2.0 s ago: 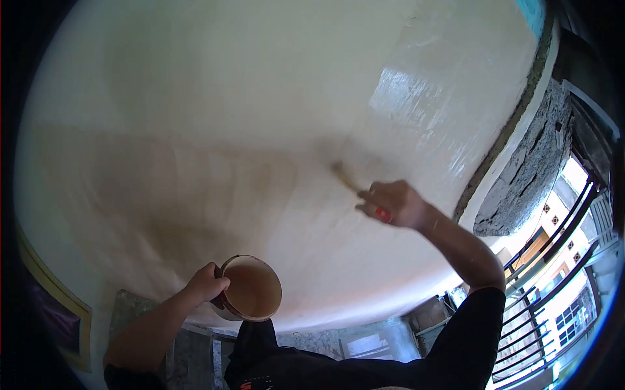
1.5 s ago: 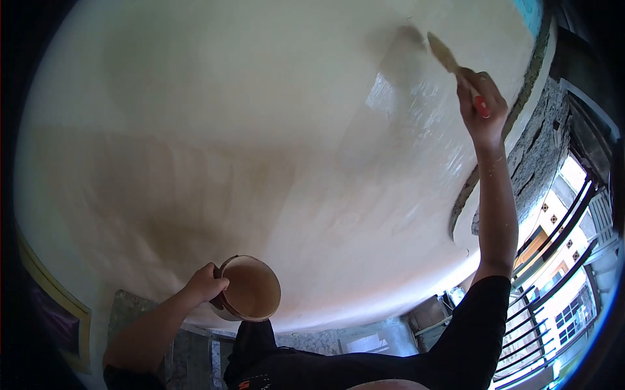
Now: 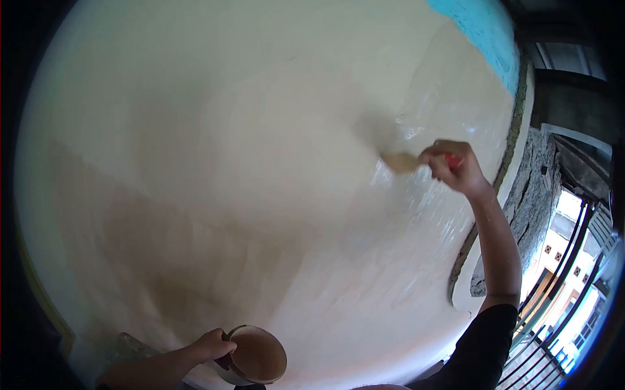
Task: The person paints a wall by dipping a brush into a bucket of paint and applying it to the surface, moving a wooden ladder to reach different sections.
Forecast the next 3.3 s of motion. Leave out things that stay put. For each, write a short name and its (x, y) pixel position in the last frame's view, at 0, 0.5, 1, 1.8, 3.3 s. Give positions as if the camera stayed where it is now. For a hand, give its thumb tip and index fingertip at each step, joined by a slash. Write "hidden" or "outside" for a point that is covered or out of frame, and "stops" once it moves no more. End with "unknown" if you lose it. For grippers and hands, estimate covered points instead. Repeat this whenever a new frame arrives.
paintbrush with red-tipped handle: (418, 161) (463, 29) (363, 233) (452, 54) (315, 318)
right hand: (429, 158)/(424, 160) (466, 26)/(466, 26) (363, 245)/(365, 238) (452, 57)/(451, 51) (326, 319)/(324, 317)

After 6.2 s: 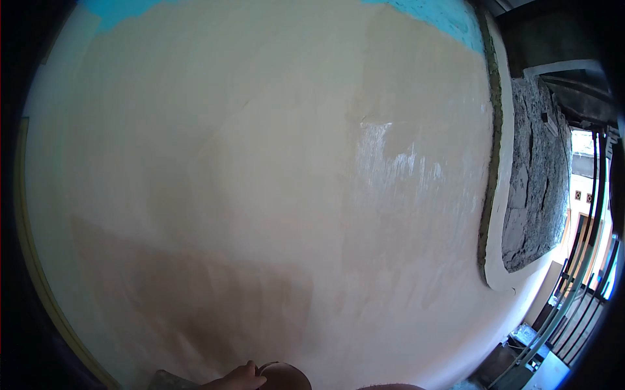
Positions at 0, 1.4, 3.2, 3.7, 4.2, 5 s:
small paint bucket: (281, 378) (290, 384) outside outside outside outside
paintbrush with red-tipped handle: hidden (401, 20) hidden hidden hidden (339, 297)
left hand: (266, 380)/(254, 366) (269, 377)/(264, 374) (257, 384)/(263, 379) unknown
right hand: outside (419, 16)/(413, 24) (317, 263)/(319, 256) unknown

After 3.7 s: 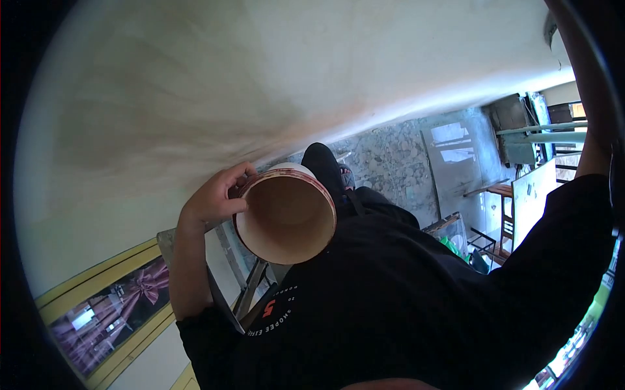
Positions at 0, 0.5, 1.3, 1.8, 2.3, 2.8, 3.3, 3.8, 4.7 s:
small paint bucket: (284, 186) (289, 183) (289, 186) (289, 182) (290, 180) (288, 185) (288, 175) (285, 169) (276, 158)

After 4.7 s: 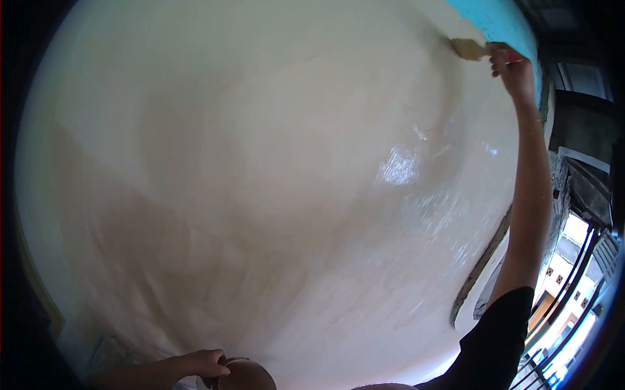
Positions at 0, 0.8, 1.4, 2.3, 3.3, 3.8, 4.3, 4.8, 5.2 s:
small paint bucket: (241, 376) (245, 389) stops
paintbrush with red-tipped handle: (483, 52) (356, 254) (351, 229) (317, 217) (340, 206) (322, 287) (424, 114) (341, 264) (480, 40)
right hand: (488, 46)/(486, 45) (362, 255)/(361, 248) (351, 249)/(350, 247) (319, 224)/(317, 213) (342, 225)/(340, 211) (319, 305)/(325, 301) (418, 121)/(426, 106) (345, 280)/(352, 278) (477, 38)/(481, 34)

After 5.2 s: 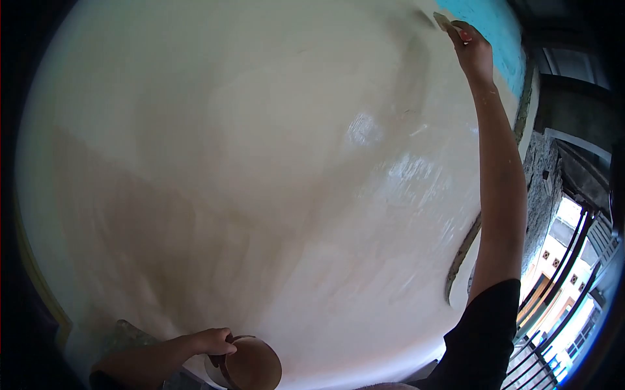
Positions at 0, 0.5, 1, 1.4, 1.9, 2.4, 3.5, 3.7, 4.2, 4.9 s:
paintbrush with red-tipped handle: (452, 28) (449, 51) (426, 42) (386, 119) (421, 30) (312, 242) (388, 98) (385, 96) (445, 10) (444, 9)
right hand: (449, 27)/(453, 23) (450, 52)/(451, 49) (428, 46)/(426, 40) (394, 113)/(392, 114) (421, 27)/(424, 24) (316, 248)/(320, 243) (399, 94)/(399, 97) (395, 86)/(390, 91) (444, 2)/(451, 8) (442, 2)/(446, 4)

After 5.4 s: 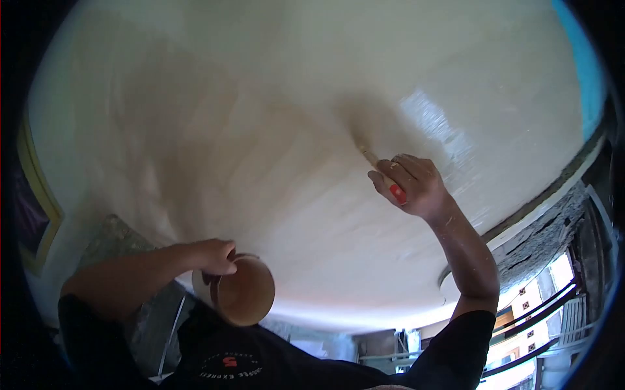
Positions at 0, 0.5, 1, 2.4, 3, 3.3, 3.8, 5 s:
small paint bucket: (239, 290) (240, 287) (239, 289) (249, 280) (253, 289) (254, 295) (266, 300) (237, 305)
paintbrush with red-tipped handle: (378, 168) (377, 177) (377, 185) (267, 291) (269, 297) (269, 301) (280, 307) (263, 302)
left hand: (235, 272)/(228, 263) (231, 268)/(228, 259) (230, 268)/(229, 262) (230, 258)/(234, 249) (236, 273)/(239, 259) (223, 244)/(227, 231) (91, 166)/(82, 180) (94, 213)/(97, 235)
right hand: (384, 169)/(387, 165) (504, 40)/(508, 32) (370, 192)/(380, 184) (272, 288)/(277, 278) (272, 295)/(277, 295) (272, 299)/(277, 300) (283, 305)/(287, 306) (258, 297)/(266, 296)

